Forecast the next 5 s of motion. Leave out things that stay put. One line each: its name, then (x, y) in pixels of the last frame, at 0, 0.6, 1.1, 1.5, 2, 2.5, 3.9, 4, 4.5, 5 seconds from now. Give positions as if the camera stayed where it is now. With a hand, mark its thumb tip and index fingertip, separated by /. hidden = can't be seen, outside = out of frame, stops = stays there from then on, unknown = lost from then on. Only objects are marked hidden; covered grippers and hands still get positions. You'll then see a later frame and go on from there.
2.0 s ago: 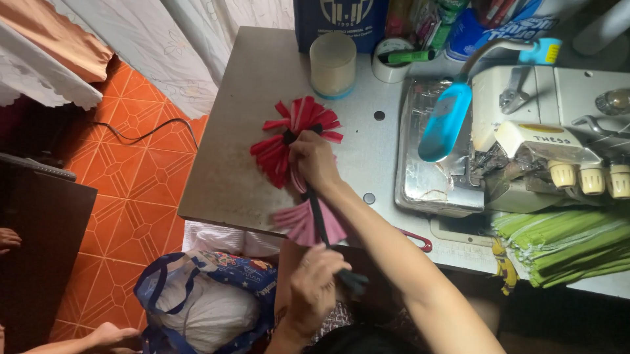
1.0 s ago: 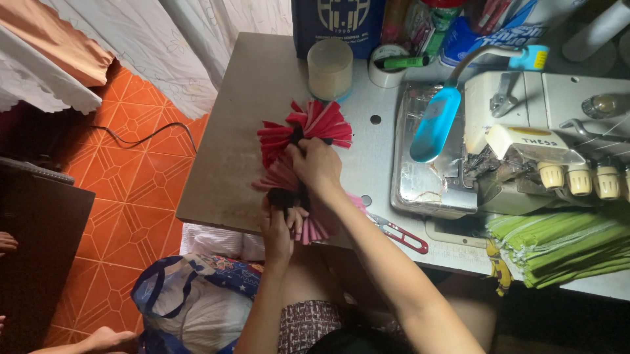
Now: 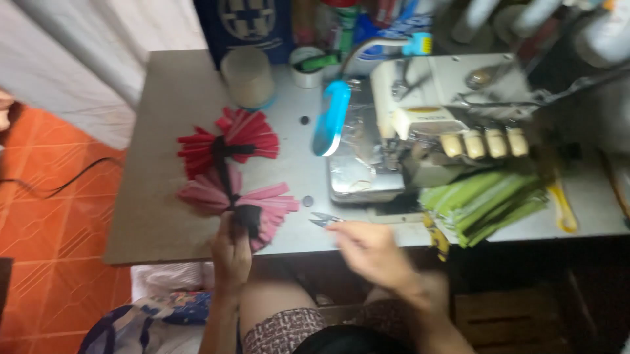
red and pink fabric bundles tied with a black strip: (231, 177) (205, 168) (205, 168) (205, 168) (205, 168) (203, 175) (205, 172) (205, 172) (205, 172) (214, 164)
bunch of green fabric strips: (482, 205) (482, 205) (494, 194) (509, 209) (515, 246) (435, 255) (204, 244) (201, 250) (199, 253) (222, 250)
left hand: (240, 221)/(245, 227) (373, 250)/(372, 231) (478, 226)/(451, 183) (493, 258)/(493, 222) (466, 296)/(459, 291) (269, 229)/(270, 221) (241, 275)/(237, 276) (241, 278)/(237, 282) (224, 258)/(228, 265) (255, 249)/(251, 252)
right hand: (336, 238)/(328, 230) (540, 234)/(536, 228) (518, 244)/(520, 239) (521, 234)/(492, 223) (491, 263)/(477, 256) (438, 294)/(418, 296) (244, 254)/(229, 219) (244, 261)/(230, 224) (251, 236)/(238, 218) (228, 205)/(242, 193)

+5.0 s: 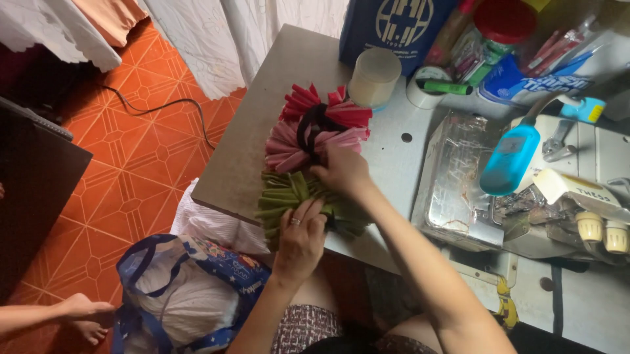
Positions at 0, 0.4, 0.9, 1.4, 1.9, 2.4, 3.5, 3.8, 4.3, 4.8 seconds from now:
red and pink fabric bundles tied with a black strip: (319, 128) (312, 131) (316, 125) (308, 143) (289, 158) (289, 159) (257, 171) (261, 167) (265, 162) (265, 162)
bunch of green fabric strips: (305, 206) (304, 205) (308, 199) (320, 226) (320, 226) (320, 226) (320, 226) (347, 206) (352, 207) (346, 189)
left hand: (329, 220)/(324, 220) (334, 227)/(328, 221) (335, 214)/(324, 210) (312, 195)/(310, 191) (305, 187)/(302, 187) (304, 178)/(297, 174) (288, 203)/(283, 182) (318, 196)/(301, 180) (330, 203)/(315, 200) (310, 177)/(296, 184)
right hand: (311, 171)/(326, 165) (305, 164)/(311, 165) (310, 152)/(317, 154) (314, 173)/(313, 174) (313, 183)/(303, 176) (295, 183)/(296, 173) (301, 161)/(289, 155) (355, 204)/(357, 180) (342, 138)/(341, 146) (358, 223)/(375, 198)

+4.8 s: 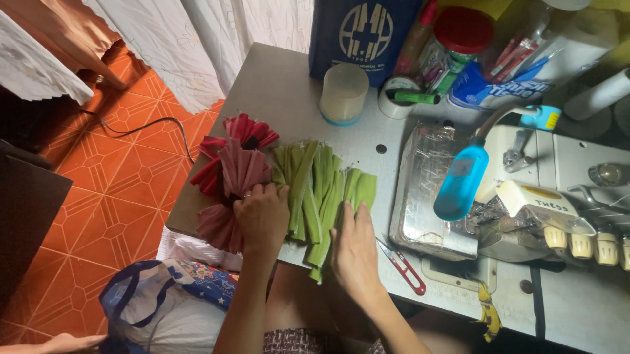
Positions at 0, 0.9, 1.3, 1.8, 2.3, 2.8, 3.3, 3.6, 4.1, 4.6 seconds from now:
red and pink fabric bundles tied with a black strip: (234, 177) (234, 177) (234, 177) (234, 177) (249, 173) (278, 108) (215, 72) hidden hidden hidden
bunch of green fabric strips: (320, 197) (337, 174) (327, 179) (350, 159) (334, 167) (325, 163) (317, 168) stops
left hand: (286, 187)/(273, 194) (334, 176)/(330, 155) (284, 167)/(283, 152) (338, 164)/(331, 143) (284, 201)/(225, 154) (285, 123)/(274, 106) (223, 131)/(219, 100) (121, 161)/(122, 128) unknown
right hand: (333, 229)/(349, 203) (341, 173)/(366, 159) (340, 188)/(368, 164) (342, 195)/(359, 171) (330, 197)/(349, 175) stops

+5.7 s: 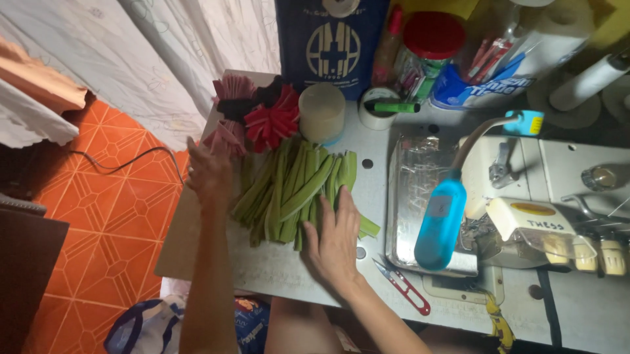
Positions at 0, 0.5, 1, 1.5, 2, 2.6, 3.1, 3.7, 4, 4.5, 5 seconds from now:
red and pink fabric bundles tied with a black strip: (251, 113) (234, 121) (233, 110) (236, 118) stops
bunch of green fabric strips: (295, 195) (316, 201) (304, 202) (306, 200) (303, 217) stops
single green fabric strip: hidden hidden hidden (280, 235) hidden hidden (275, 251) (277, 241) (283, 223) (276, 228) (331, 288)
left hand: (224, 136)/(192, 136) (281, 223)/(281, 213) (224, 141)/(190, 124) (272, 212)/(259, 216) (280, 253)/(298, 238) (294, 254)/(286, 243) (282, 242)/(277, 244) (283, 243)/(271, 254) (275, 240)/(279, 255) (262, 230)/(258, 242) (337, 310)/(336, 281)
right hand: (306, 221)/(320, 196) (320, 224)/(331, 203) (324, 227)/(325, 210) (334, 228)/(328, 213) outside outside outside/(454, 351) outside/(478, 353) outside outside outside/(419, 353)

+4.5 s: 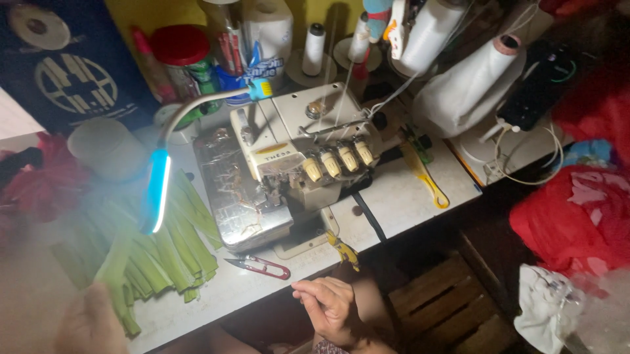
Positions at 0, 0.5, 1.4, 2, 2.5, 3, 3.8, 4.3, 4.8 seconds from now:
single green fabric strip: (116, 275) (200, 297) (194, 272) (198, 266) (201, 261) (188, 265) (192, 256) (196, 251) (205, 272)
left hand: (93, 286)/(103, 302) (211, 312)/(206, 288) (192, 273)/(190, 271) unknown
right hand: (302, 290)/(291, 287) (280, 299)/(272, 295) (386, 229)/(383, 220) (384, 228)/(374, 213) (385, 228)/(377, 213) (438, 219)/(483, 210) (400, 214)/(394, 201) stops

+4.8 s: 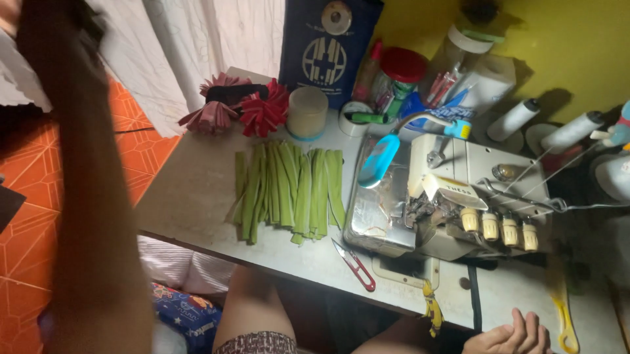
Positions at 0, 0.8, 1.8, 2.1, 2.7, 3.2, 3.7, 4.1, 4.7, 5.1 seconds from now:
single green fabric strip: (310, 244) (305, 281) (329, 264) (316, 245) (311, 246) (313, 246) (310, 245) (307, 244) (305, 251) (315, 266)
red thread snips: (355, 265) (355, 265) (355, 265) (354, 270) (433, 319) (539, 300) (534, 310) stops
left hand: (112, 67)/(99, 44) (312, 295)/(316, 296) (338, 286)/(338, 276) (322, 259)/(321, 261) (311, 252)/(311, 243) (317, 254)/(318, 244) (314, 253)/(315, 243) (312, 252)/(314, 245) (311, 256)/(313, 248) (320, 273)/(323, 262)
right hand: (513, 324)/(516, 309) (518, 348)/(518, 327) (355, 304)/(353, 298) (355, 287)/(365, 275) (433, 336)/(438, 319) (514, 298)/(520, 298) (479, 265)/(481, 264) (503, 267)/(508, 264) (452, 322)/(456, 319) (343, 310)/(344, 309)

